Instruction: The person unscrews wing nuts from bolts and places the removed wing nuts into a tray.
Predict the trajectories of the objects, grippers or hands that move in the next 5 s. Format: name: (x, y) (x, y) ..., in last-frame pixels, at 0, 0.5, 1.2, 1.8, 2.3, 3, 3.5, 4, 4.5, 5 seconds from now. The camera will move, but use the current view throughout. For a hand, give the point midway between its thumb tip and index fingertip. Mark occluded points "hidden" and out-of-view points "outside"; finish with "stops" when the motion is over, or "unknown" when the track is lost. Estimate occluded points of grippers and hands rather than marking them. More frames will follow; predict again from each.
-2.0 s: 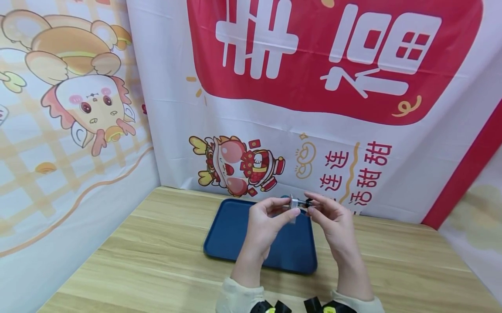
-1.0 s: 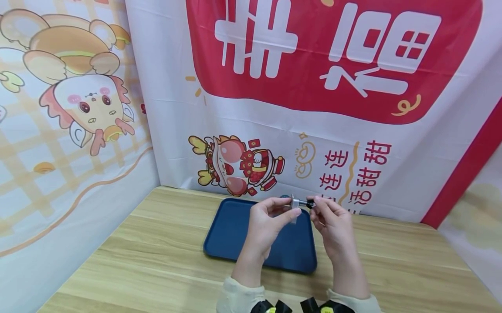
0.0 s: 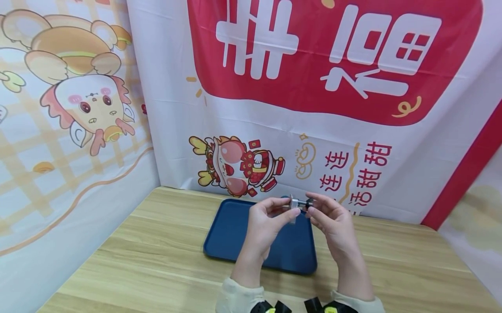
right hand: (304, 199) (309, 199) (310, 199) (307, 198) (305, 200) (318, 197) (310, 201) (309, 200) (305, 200) (310, 199)

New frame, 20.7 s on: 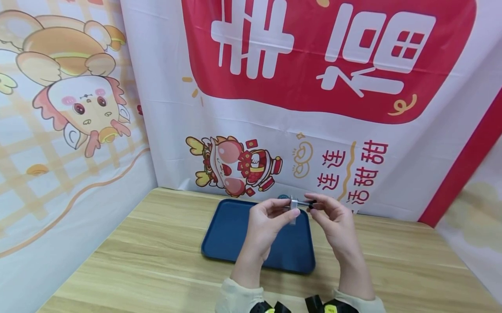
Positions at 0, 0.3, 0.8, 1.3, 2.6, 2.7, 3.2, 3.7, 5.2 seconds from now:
right hand: (305, 201) (315, 197) (312, 197) (308, 200) (316, 196) (314, 197) (310, 200) (308, 200) (313, 197)

